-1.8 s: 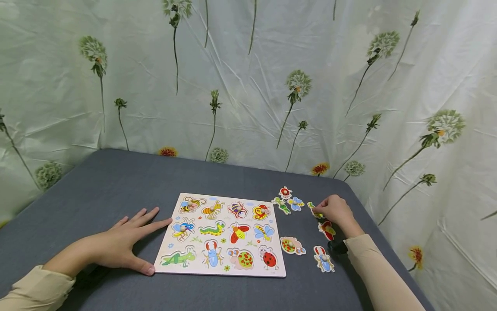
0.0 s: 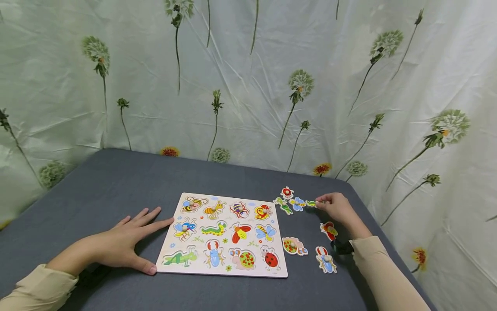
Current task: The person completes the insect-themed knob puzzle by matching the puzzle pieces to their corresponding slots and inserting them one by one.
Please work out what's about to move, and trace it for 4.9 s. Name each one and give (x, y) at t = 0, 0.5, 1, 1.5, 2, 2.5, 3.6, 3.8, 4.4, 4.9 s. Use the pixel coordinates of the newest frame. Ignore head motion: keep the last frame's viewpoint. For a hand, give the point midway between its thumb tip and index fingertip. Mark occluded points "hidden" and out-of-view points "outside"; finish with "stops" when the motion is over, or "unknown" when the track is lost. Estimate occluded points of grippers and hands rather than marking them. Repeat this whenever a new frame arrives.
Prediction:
green caterpillar puzzle piece: (312, 204) (299, 202) (284, 203) (271, 205) (261, 207) (248, 211) (218, 225) (215, 227) (210, 231) (209, 231)
right hand: (314, 205) (302, 201) (287, 202) (273, 204) (260, 207) (248, 212) (217, 227) (214, 228) (210, 232) (211, 233)

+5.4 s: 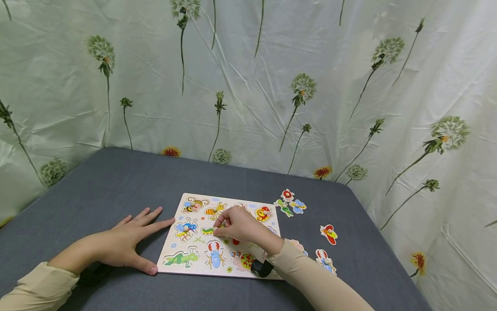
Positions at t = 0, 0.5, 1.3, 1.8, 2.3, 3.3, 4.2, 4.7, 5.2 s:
right hand: (211, 235) (224, 227) (267, 218) (291, 219) (306, 221) (326, 228) (327, 233) stops

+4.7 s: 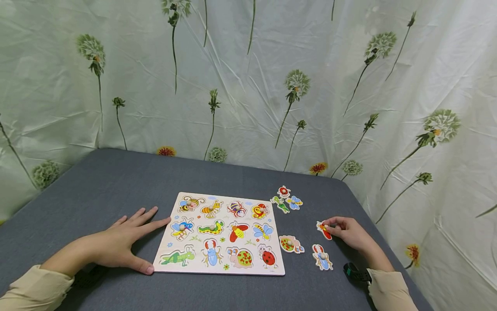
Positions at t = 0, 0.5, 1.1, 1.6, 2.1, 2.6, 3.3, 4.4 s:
red-winged firefly puzzle piece: (325, 229) (323, 229) (322, 228) (319, 224) (310, 220) (300, 216) (283, 213) (257, 220)
right hand: (323, 229) (324, 230) (323, 229) (319, 225) (309, 221) (299, 218) (282, 215) (254, 220)

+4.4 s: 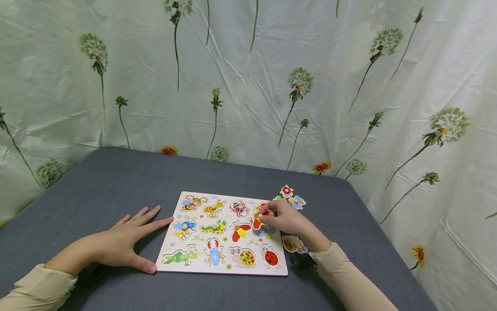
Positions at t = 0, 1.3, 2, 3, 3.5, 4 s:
red-winged firefly puzzle piece: (259, 220) (239, 231) stops
right hand: (257, 220) (237, 231) (237, 233) (240, 231) (258, 219) (282, 203)

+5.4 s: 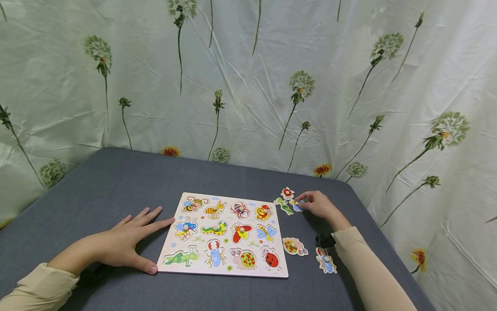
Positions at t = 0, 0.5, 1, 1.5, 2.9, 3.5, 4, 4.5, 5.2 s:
blue butterfly puzzle piece: (297, 206) (297, 206) (303, 208) (303, 209) (303, 208) (302, 208) (304, 209) (301, 211) (290, 216)
right hand: (296, 205) (295, 206) (301, 208) (301, 209) (304, 210) (303, 210) (306, 211) (303, 213) (291, 217)

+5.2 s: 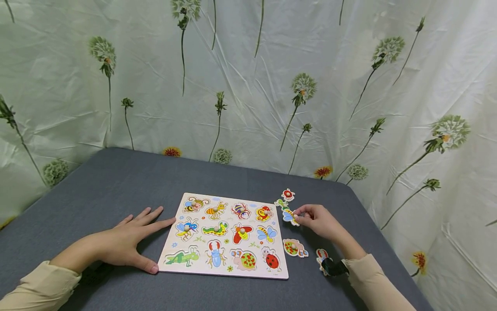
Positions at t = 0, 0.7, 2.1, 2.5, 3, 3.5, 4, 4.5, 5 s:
blue butterfly puzzle piece: (290, 217) (281, 223) (265, 232) stops
right hand: (292, 219) (283, 224) (268, 235) (266, 236) (266, 237) (266, 237) (267, 236) (276, 222) (283, 210)

